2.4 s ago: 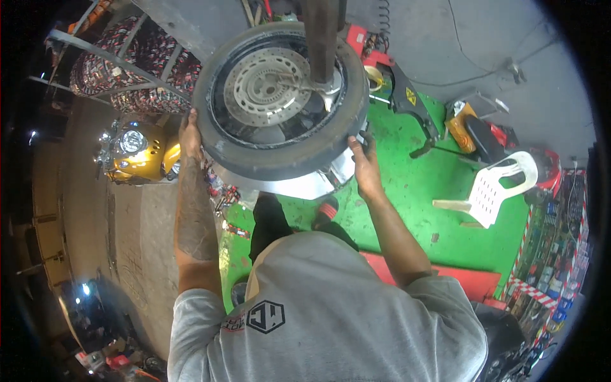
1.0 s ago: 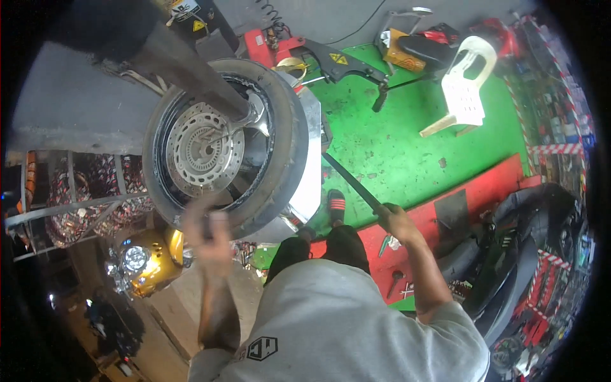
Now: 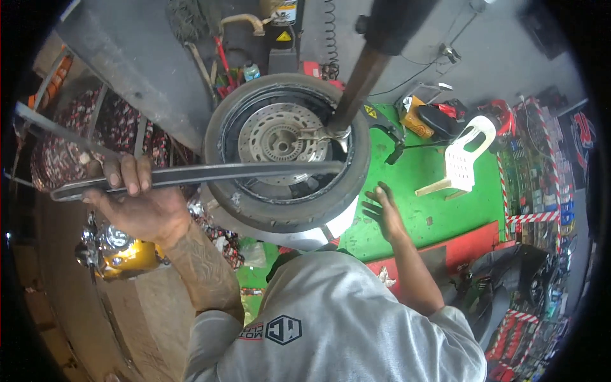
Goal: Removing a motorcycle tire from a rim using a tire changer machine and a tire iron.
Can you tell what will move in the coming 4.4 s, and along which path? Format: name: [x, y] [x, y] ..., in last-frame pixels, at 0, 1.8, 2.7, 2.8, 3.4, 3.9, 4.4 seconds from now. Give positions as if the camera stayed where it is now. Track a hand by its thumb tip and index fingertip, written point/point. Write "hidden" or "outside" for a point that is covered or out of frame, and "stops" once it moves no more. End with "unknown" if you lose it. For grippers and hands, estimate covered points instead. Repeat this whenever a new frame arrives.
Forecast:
long steel tire iron: [196, 174] [234, 158] [224, 150] [227, 152] [338, 161] [414, 173] hidden
left hand: [87, 195]/[98, 166] [170, 165]/[190, 141] [148, 148]/[167, 132] [149, 155]/[165, 141] [242, 130]/[271, 106] [516, 220]/[510, 189] [489, 103]/[472, 92]
right hand: [380, 190]/[380, 185] [342, 222]/[332, 188] [341, 223]/[332, 188] [341, 223]/[331, 189] [342, 220]/[336, 187] [339, 229]/[331, 196] [438, 189]/[428, 190]

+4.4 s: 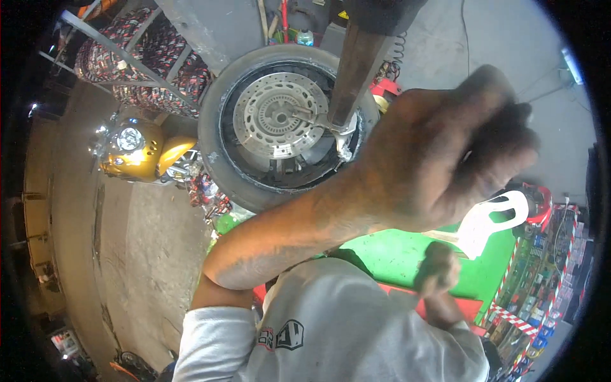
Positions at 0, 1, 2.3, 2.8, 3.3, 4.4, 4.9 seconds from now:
long steel tire iron: hidden hidden [388, 160] [275, 128] [234, 131] [234, 195] [219, 280]
tire changer arm with demounting head: [358, 67] [358, 67] [342, 74] [346, 81] [339, 72] [352, 62] [340, 62]
left hand: [520, 173]/[500, 140] [490, 146]/[460, 129] [300, 121]/[309, 95] [99, 51]/[143, 64] [130, 95]/[138, 110] [143, 223]/[150, 219] [148, 344]/[164, 343]
right hand: [419, 244]/[408, 239] [378, 170]/[373, 167] [348, 32]/[308, 65] [326, 39]/[306, 62] [337, 41]/[316, 62] [407, 34]/[338, 54] [372, 23]/[318, 53]

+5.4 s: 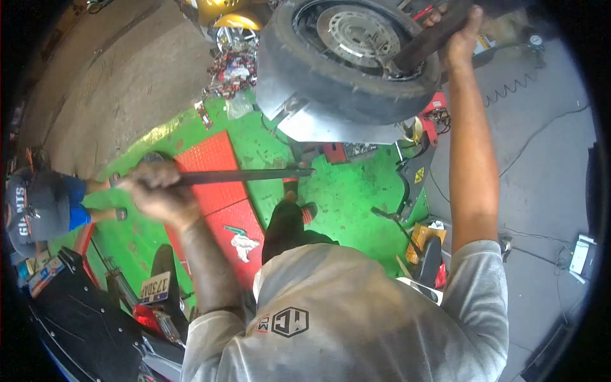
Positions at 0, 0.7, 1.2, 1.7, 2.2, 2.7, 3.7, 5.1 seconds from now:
black motorcycle tire: [349, 55] [349, 55] [349, 55] [349, 55] [349, 55] [361, 55] [360, 53] [360, 43]
long steel tire iron: [220, 177] [304, 155] hidden hidden hidden hidden hidden hidden
tire changer arm with demounting head: [432, 38] [427, 42] [426, 32] [451, 48] [463, 45] [456, 37] stops
left hand: [118, 183]/[146, 180] [281, 159]/[285, 158] [305, 163]/[301, 163] [198, 147]/[197, 150] [223, 73]/[225, 78] [294, 17]/[295, 25] outside/[313, 11] outside/[305, 6]
right hand: [489, 20]/[458, 8] [493, 15]/[459, 9] [503, 37]/[466, 31] [532, 97]/[497, 74] [518, 92]/[498, 77] [444, 125]/[427, 132] [408, 143]/[405, 151] [433, 107]/[427, 121]

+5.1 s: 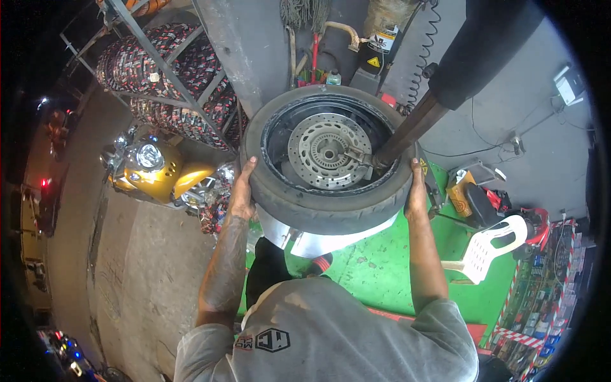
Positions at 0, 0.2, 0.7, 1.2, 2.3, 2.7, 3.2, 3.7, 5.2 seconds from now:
black motorcycle tire: [328, 159] [330, 158] [334, 157] [341, 146] [364, 154] [357, 159] [359, 161] [354, 162] [373, 158]
tire changer arm with demounting head: [415, 124] [415, 124] [415, 124] [415, 124] [415, 124] [415, 124] [415, 124] [414, 115] [485, 130]
black wheel rim with brake disc: [328, 154] [329, 153] [332, 156] [341, 150] stops
left hand: [253, 159]/[253, 160] [253, 156]/[251, 155] [260, 146]/[258, 145] [269, 111]/[268, 115] [332, 69]/[323, 75] [340, 78]/[324, 75] [348, 80]/[335, 79] [337, 86]/[318, 79] [385, 80]/[360, 73]
right hand: [417, 160]/[412, 161] [413, 168]/[417, 165] [400, 185]/[417, 186] [426, 159]/[405, 156] [426, 217]/[404, 203] [404, 232]/[385, 217] [409, 227]/[417, 226] [394, 118]/[405, 106] [483, 122]/[484, 108]

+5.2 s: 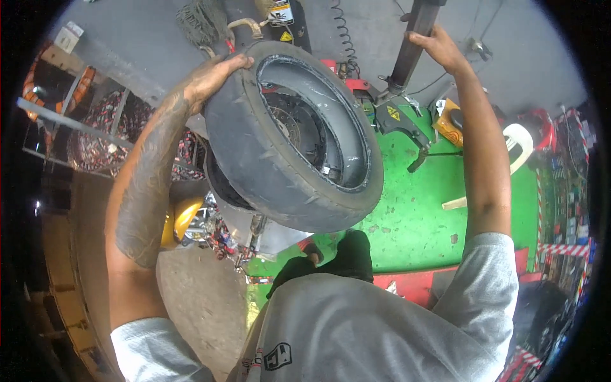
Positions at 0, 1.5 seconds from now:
black motorcycle tire: [294, 136] [266, 352]
tire changer arm with demounting head: [412, 43] [419, 21]
left hand: [251, 59]/[243, 63] outside/[134, 325]
right hand: [405, 36]/[403, 22] [417, 4]/outside

